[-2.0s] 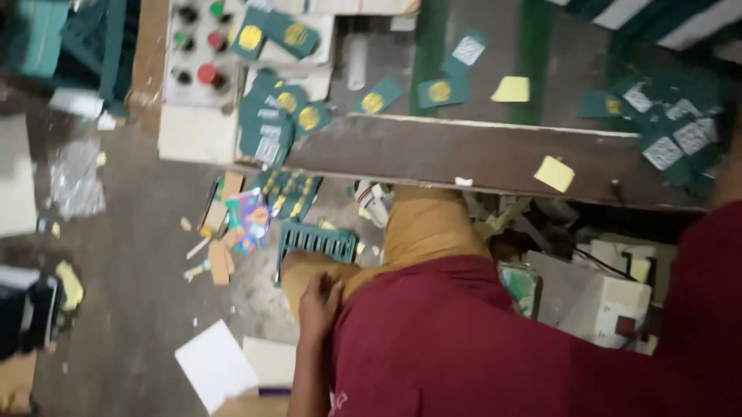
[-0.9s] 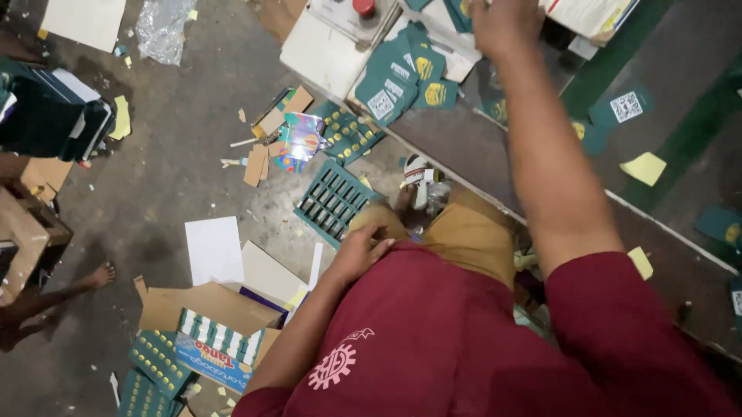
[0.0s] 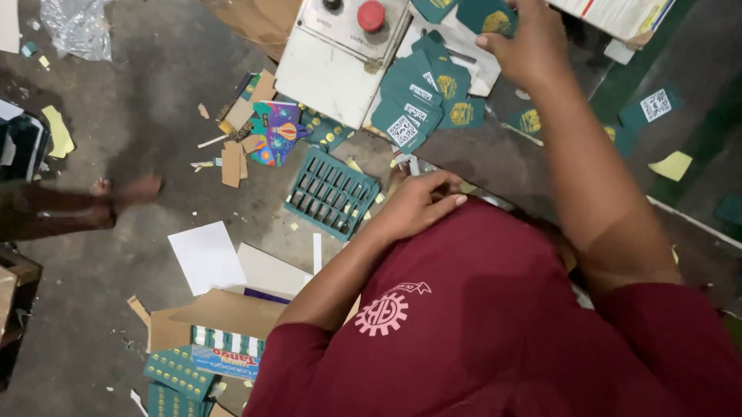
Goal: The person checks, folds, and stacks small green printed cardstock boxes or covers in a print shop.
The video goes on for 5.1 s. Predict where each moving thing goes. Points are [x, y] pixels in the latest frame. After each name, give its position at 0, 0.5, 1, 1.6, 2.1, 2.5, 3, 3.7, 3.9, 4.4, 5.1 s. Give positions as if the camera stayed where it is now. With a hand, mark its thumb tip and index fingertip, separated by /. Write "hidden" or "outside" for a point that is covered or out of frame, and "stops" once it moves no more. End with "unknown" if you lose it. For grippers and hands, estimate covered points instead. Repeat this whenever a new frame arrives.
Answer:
small stack of green cards: [487, 16] [515, 178] [519, 198] [509, 196] [508, 194] [510, 194] [513, 177] [506, 167] [514, 168] [530, 173] [534, 175]
green card with QR code: [650, 109] [650, 109] [650, 109] [650, 109] hidden hidden hidden [624, 114] [629, 119] [615, 138] [622, 175]
green card with gold logo: [617, 138] [617, 138] [617, 138] [617, 138] [617, 138] [617, 138] [617, 138] [617, 138] [617, 138] [602, 140] [558, 182]
left hand: [462, 201]/[459, 184] [524, 193]/[521, 154] [514, 146]/[514, 171] [521, 153]/[519, 188] [524, 153]/[524, 186] [530, 155]/[528, 191] [506, 135]/[495, 148] [506, 122]/[487, 123] [510, 133]/[490, 122] [522, 166]/[513, 150] [539, 168]/[539, 166]
right hand: [485, 53]/[515, 13] [526, 196]/[533, 181] [542, 221]/[535, 201] [550, 209]/[531, 212] [550, 205]/[541, 210] [558, 202]/[543, 202] [601, 156]/[602, 143] [637, 126]/[634, 107] [635, 128]/[641, 123] [591, 148]/[617, 127] [623, 171]/[626, 155]

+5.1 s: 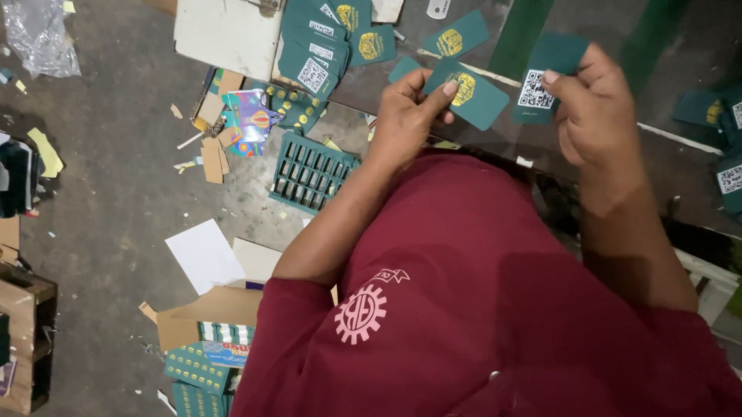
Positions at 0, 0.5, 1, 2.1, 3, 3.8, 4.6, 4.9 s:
green card with QR code: [547, 79] [528, 85] [490, 88] [674, 48] hidden hidden hidden hidden
green card with gold logo: [466, 94] [465, 95] [454, 79] [477, 120] [457, 101] [452, 106] [436, 100] [335, 76]
green card with gold logo: [456, 36] [456, 36] [456, 36] [456, 36] [465, 43] [523, 65] [512, 90] [468, 71]
left hand: [454, 86]/[457, 86] [442, 85]/[452, 84] [434, 87]/[447, 82] [444, 114]/[445, 87] [419, 116]/[418, 105] [425, 124]/[418, 126] [412, 128]/[405, 129] [324, 112]/[320, 114]
right hand: [548, 74]/[548, 55] [538, 76]/[537, 72] [499, 114]/[485, 108] [688, 79]/[710, 59] [485, 53]/[477, 11] [569, 71]/[566, 63] [544, 86]/[546, 94] [504, 86]/[505, 64]

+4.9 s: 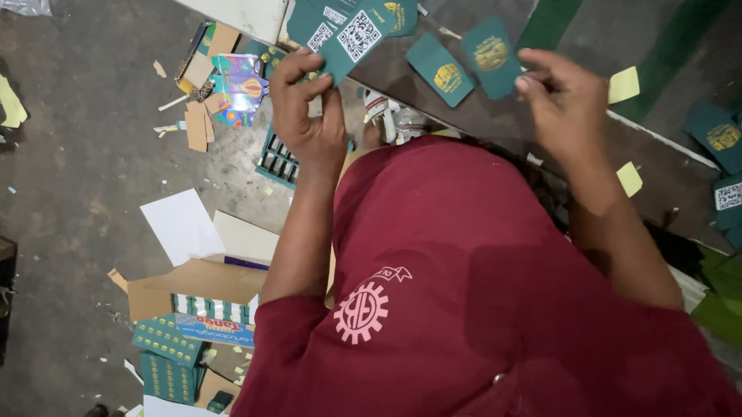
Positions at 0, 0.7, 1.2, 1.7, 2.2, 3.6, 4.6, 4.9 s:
green card with gold logo: [492, 57] [468, 69] [409, 110] hidden hidden hidden hidden hidden
thick stack of green cards: [318, 21] [318, 21] [318, 21] [318, 21] [327, 20] [326, 122] [354, 166] [347, 166]
few loose green cards: [397, 16] [397, 16] [397, 16] [397, 16] [397, 16] [397, 16] outside outside
left hand: [334, 84]/[331, 85] [328, 84]/[322, 84] [392, 115]/[387, 102] [313, 68]/[301, 51] [331, 60]/[314, 44] [320, 98]/[322, 74] [369, 143]/[371, 123] [360, 141]/[362, 124]
right hand: [525, 78]/[530, 55] [485, 49]/[454, 38] [445, 117]/[435, 84] [712, 89]/[719, 88] [407, 20]/outside [348, 172]/[296, 91] [371, 9]/outside [374, 9]/outside

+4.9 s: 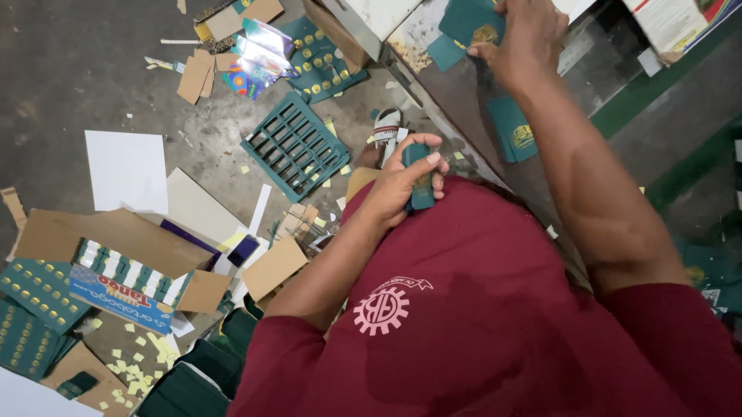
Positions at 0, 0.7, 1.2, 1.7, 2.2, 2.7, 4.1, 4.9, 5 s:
thick stack of green cards: [419, 175] [422, 176] [423, 132] [413, 174] [418, 181] [405, 137] [609, 211] [564, 200] [557, 195]
few loose green cards: [473, 23] [472, 22] [466, 34] [466, 29] [453, 42] [440, 97] hidden hidden hidden
left hand: [436, 158]/[438, 143] [440, 157]/[443, 143] [429, 125]/[410, 95] [421, 149]/[417, 120] [435, 157]/[435, 149] [371, 110]/[408, 94] [561, 199]/[611, 185] [560, 124]/[545, 164] [552, 117]/[540, 169]
right hand: [474, 54]/[500, 12] [471, 54]/[499, 9] [438, 131]/[431, 122] [467, 29]/outside [472, 50]/[465, 14] [463, 108]/[468, 82] [586, 226]/[617, 207] [553, 227]/[572, 198] [553, 216]/[560, 194]

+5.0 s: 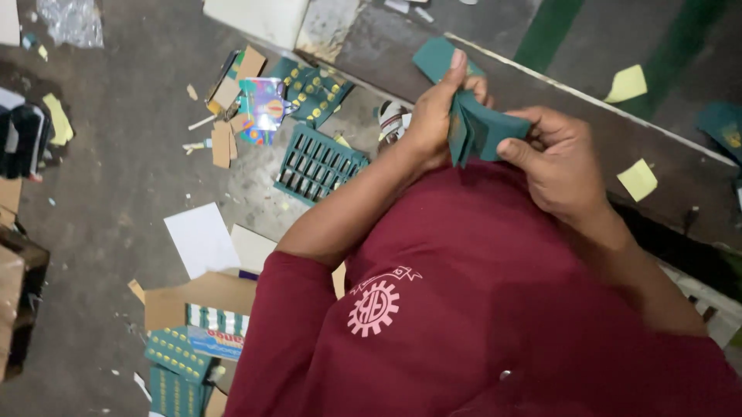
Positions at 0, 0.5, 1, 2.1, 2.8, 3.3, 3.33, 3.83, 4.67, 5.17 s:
thick stack of green cards: [482, 130] [449, 131] [436, 131] [437, 130] [564, 119] [488, 91] [478, 85] [445, 63] [447, 77] [447, 77]
left hand: [453, 55]/[474, 109] [436, 59]/[445, 114] [429, 65]/[444, 117] [438, 65]/[453, 117] [539, 124]/[553, 98] [477, 89]/[475, 47] [469, 83]/[464, 44] [431, 38]/[399, 4] [359, 7]/outside [357, 12]/outside
right hand: [495, 153]/[496, 127] [480, 133]/[470, 117] [468, 134]/[457, 124] [488, 125]/[464, 126] [578, 138]/[581, 111] [507, 108]/[512, 75] [496, 105]/[501, 73] [441, 97]/[463, 42] outside outside

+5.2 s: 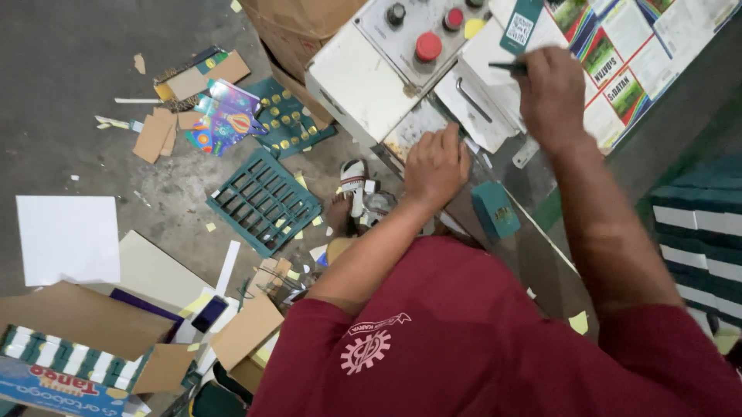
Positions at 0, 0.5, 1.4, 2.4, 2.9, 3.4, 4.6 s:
thin bunch of green cards: [508, 66] [503, 118] [536, 158] [538, 158] [536, 169] [524, 165] [527, 184]
left hand: [462, 145]/[455, 128] [468, 149]/[462, 131] [518, 164]/[516, 159] [494, 152]/[510, 106] [520, 159]/[520, 127] [538, 177]/[544, 136] [515, 170]/[511, 160]
right hand: [508, 81]/[513, 73] [508, 120]/[515, 106] [552, 168]/[560, 160] [550, 184]/[554, 161] [550, 186]/[553, 165] [545, 188]/[529, 174] [555, 213]/[563, 203]

